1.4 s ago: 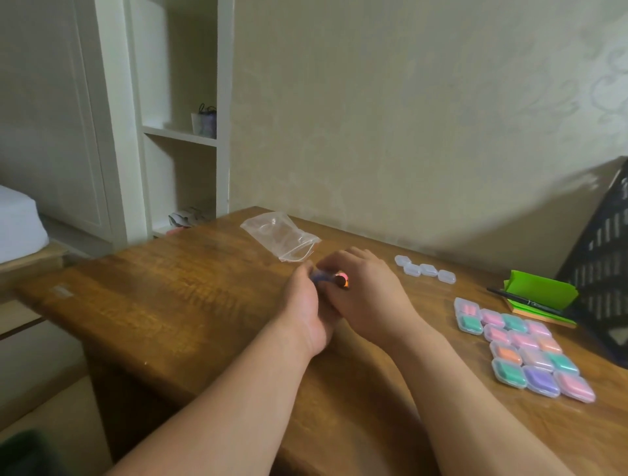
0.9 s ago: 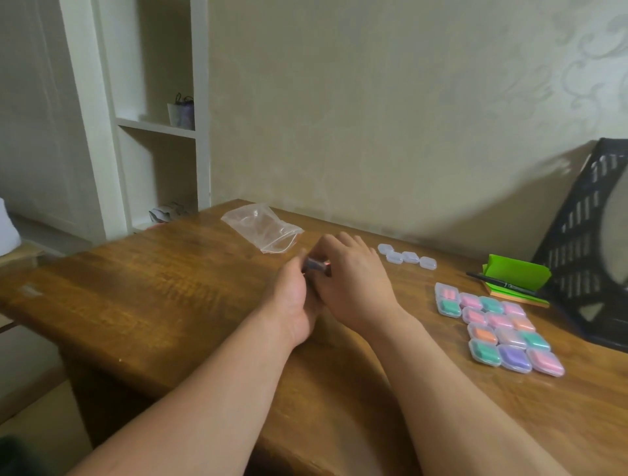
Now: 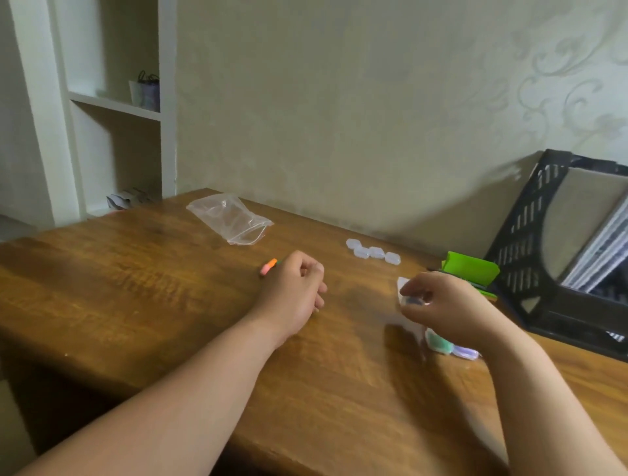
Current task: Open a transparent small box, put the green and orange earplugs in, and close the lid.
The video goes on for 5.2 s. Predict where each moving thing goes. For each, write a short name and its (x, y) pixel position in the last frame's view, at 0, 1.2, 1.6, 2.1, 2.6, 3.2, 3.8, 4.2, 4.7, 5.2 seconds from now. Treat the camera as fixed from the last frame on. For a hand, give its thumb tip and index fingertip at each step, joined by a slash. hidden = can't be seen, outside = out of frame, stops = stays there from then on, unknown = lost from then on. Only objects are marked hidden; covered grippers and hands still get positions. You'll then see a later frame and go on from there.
clear small box with blue earplugs: (415, 299) (415, 319) stops
clear small hinged box: (392, 258) (387, 255) (371, 262) (340, 275) (338, 273) (339, 277) (336, 283) (338, 285) (333, 286) (249, 246)
left hand: (316, 263)/(322, 272) (321, 271)/(325, 274) (321, 271)/(323, 273) (336, 279)/(335, 269) (341, 274)/(341, 263) (339, 276)/(338, 268) (337, 289)/(333, 275) (332, 288)/(328, 277) (329, 302)/(343, 290) (243, 228)/(271, 244)
right hand: (405, 310)/(401, 297) (393, 267)/(390, 264) (360, 264)/(354, 254) (349, 274)/(342, 265) (342, 271)/(334, 270) (337, 273)/(336, 273) (335, 280)/(335, 278) (343, 279)/(337, 278) (349, 261)/(338, 261) (341, 268)/(331, 272)

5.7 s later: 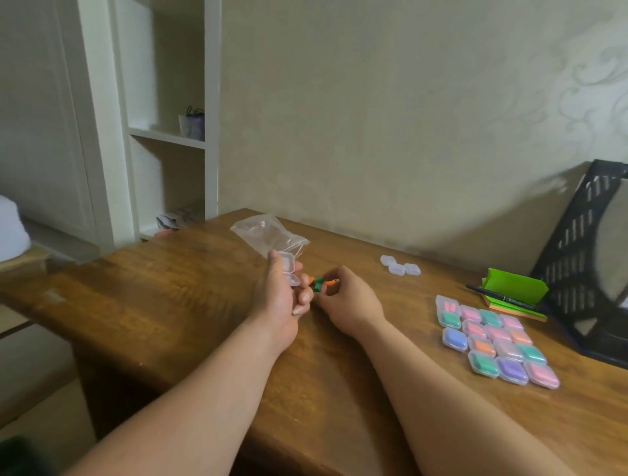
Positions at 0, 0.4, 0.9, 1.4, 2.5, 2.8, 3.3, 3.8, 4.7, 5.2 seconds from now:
clear small hinged box: (289, 270) (288, 269) (293, 271) (302, 269) (272, 273) (279, 273) (298, 278) (296, 274) (299, 274) (300, 279)
pink foam earplug: hidden hidden (332, 281) (302, 281) (274, 280) (280, 279) (298, 282) (291, 281) (298, 284) hidden
pink foam earplug: hidden hidden hidden hidden hidden hidden (305, 274) (296, 287) (300, 288) hidden
left hand: (275, 252)/(302, 268) (276, 252)/(303, 268) (290, 259)/(310, 267) (292, 257)/(321, 275) (271, 267)/(288, 269) (281, 269)/(295, 271) (295, 272)/(319, 273) (290, 270)/(322, 274) (287, 263)/(323, 271) (296, 269)/(325, 273)
right hand: (314, 291)/(325, 277) (325, 287)/(328, 286) (336, 282)/(336, 278) (312, 283)/(301, 279) (302, 294)/(298, 294) (311, 290)/(306, 293) (310, 275)/(306, 272) (300, 284)/(296, 284) (297, 289)/(299, 248) (302, 279)/(300, 279)

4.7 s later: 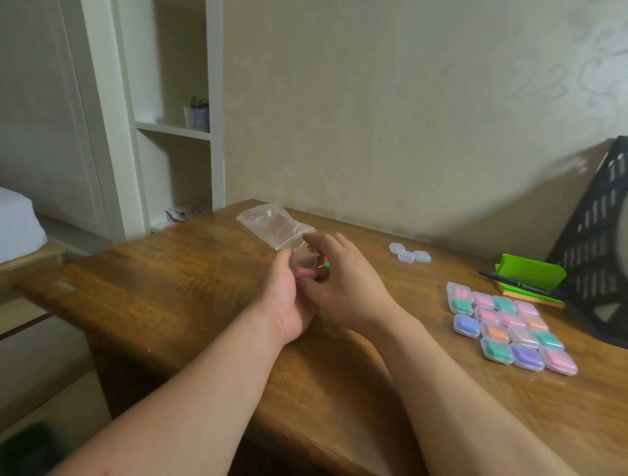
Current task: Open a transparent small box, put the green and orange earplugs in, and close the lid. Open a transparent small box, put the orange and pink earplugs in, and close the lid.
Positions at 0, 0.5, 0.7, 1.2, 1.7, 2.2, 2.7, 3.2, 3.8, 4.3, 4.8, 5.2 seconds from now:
clear small hinged box: (305, 261) (306, 266) (308, 265) (310, 262) (323, 268) (395, 288) (470, 321) (472, 339) (469, 340) stops
clear small hinged box: (405, 256) (405, 256) (405, 256) (405, 256) (405, 256) (405, 256) (405, 256) (405, 256) (405, 256) (405, 256) (397, 261) (390, 257)
left hand: (293, 250)/(330, 258) (302, 256)/(332, 259) (302, 255)/(334, 259) (302, 252)/(337, 262) (313, 265)/(333, 266) (341, 257)/(351, 266) (346, 270)/(354, 278) (347, 274)/(353, 285) (375, 244)/(389, 257) (380, 261)/(390, 265) (380, 261)/(387, 267) (378, 261)/(384, 264)
right hand: (303, 276)/(305, 235) (308, 265)/(306, 266) (308, 264)/(311, 268) (322, 262)/(315, 261) (323, 267)/(320, 263) (388, 292)/(379, 279) (454, 325)/(450, 314) (456, 337)/(451, 313) (432, 311)/(431, 307) (418, 248)/(411, 239) (398, 258)/(401, 251) (389, 258)/(387, 256)

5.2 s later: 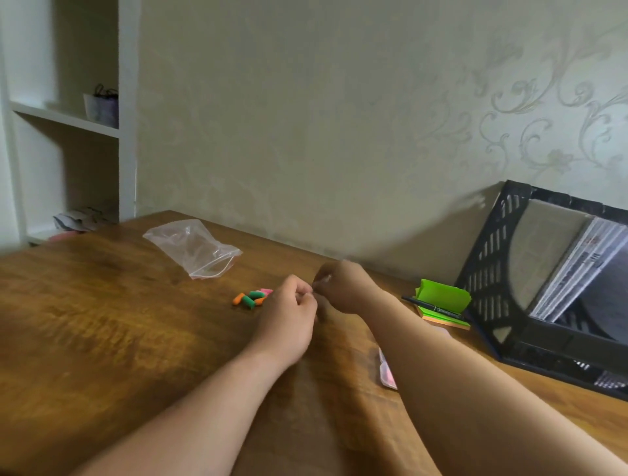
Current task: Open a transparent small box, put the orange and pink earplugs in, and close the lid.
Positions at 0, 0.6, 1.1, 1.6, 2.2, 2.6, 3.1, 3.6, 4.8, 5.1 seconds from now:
clear small hinged box: (320, 284) (309, 312) (303, 315) (312, 318) (309, 322) (311, 317) (309, 319) (307, 320) (186, 286) (190, 287)
left hand: (306, 291)/(312, 294) (303, 308)/(305, 308) (299, 311)/(305, 289) (314, 320)/(322, 291) (312, 305)/(311, 318) (305, 304)/(315, 312) (288, 303)/(295, 316) (310, 326)/(304, 314) (188, 280)/(211, 278) (190, 279)/(213, 281)
right hand: (318, 285)/(316, 283) (322, 297)/(301, 308) (312, 309)/(304, 319) (315, 315)/(311, 309) (312, 301)/(306, 316) (305, 303)/(301, 314) (295, 310)/(285, 315) (326, 301)/(317, 305) (273, 293)/(270, 300) (242, 304)/(251, 299)

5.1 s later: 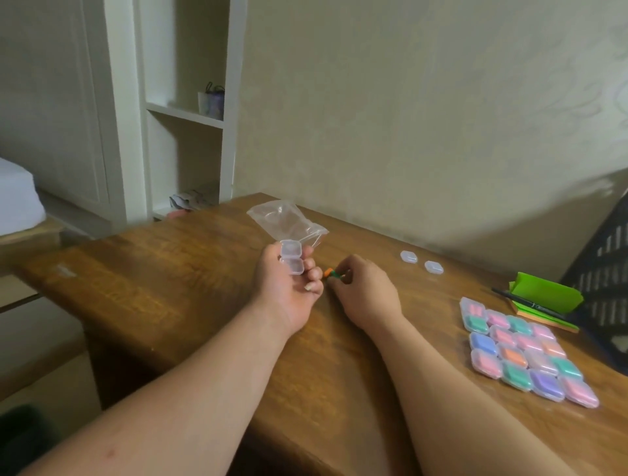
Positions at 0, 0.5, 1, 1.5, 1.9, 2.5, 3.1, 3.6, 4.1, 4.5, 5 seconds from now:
clear small hinged box: (291, 257) (314, 262) (318, 264) (319, 263) (291, 253) (294, 254) (302, 255) (318, 257) (318, 254) (318, 253) (324, 253)
green foam earplug: (336, 275) (361, 264) (319, 267) (315, 268) (292, 259) (296, 260) (302, 260) (318, 260) (314, 260) (314, 259) (322, 258)
green foam earplug: (343, 271) (343, 271) (343, 271) (343, 271) (343, 271) (341, 274) (383, 258) (332, 253) (316, 265) (316, 264) (322, 263)
left hand: (292, 250)/(311, 253) (315, 257)/(332, 259) (312, 256)/(340, 261) (308, 254)/(340, 262) (285, 249)/(312, 250) (283, 250)/(311, 251) (296, 254)/(320, 254) (308, 253)/(333, 256) (306, 253)/(332, 257) (306, 254)/(333, 258) (311, 247)/(336, 253)
right hand: (332, 277)/(340, 274) (366, 262)/(367, 264) (329, 266)/(328, 269) (323, 267)/(320, 267) (350, 257)/(346, 259) (350, 272)/(343, 273) (392, 257)/(384, 250) (342, 247)/(339, 251) (325, 254)/(323, 260) (325, 253)/(323, 257) (318, 282)/(335, 228)

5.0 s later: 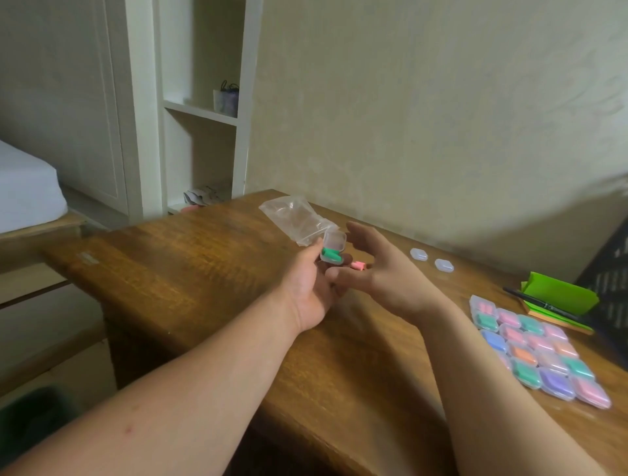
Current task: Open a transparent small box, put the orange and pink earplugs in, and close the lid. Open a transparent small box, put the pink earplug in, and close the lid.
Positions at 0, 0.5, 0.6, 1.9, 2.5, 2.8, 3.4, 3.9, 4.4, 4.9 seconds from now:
clear small hinged box: (334, 247) (334, 249) (334, 249) (343, 256) (451, 284) (460, 292) (460, 299) stops
clear small hinged box: (444, 265) (444, 265) (444, 265) (444, 265) (444, 265) (444, 265) (444, 265) (440, 262) (425, 271) (402, 285)
green foam earplug: (332, 252) (333, 247) (333, 247) (341, 255) (390, 272) (413, 281) (460, 298) stops
green foam earplug: (332, 257) (334, 252) (334, 252) (341, 259) (391, 277) (415, 286) (460, 303) stops
left hand: (322, 241)/(346, 248) (320, 239)/(351, 246) (319, 238)/(351, 246) (334, 250)/(354, 252) (364, 263)/(370, 266) (367, 265)/(372, 268) (362, 260)/(364, 272) (364, 280)/(361, 294) (365, 278)/(363, 292) (390, 289)/(383, 274)
right hand: (327, 274)/(345, 223) (333, 255)/(337, 243) (333, 255)/(338, 245) (345, 257)/(345, 249) (438, 288)/(439, 275) (447, 293)/(449, 284) (456, 278)/(462, 277) (443, 267)/(439, 253) (441, 267)/(436, 263) (403, 273)/(404, 275)

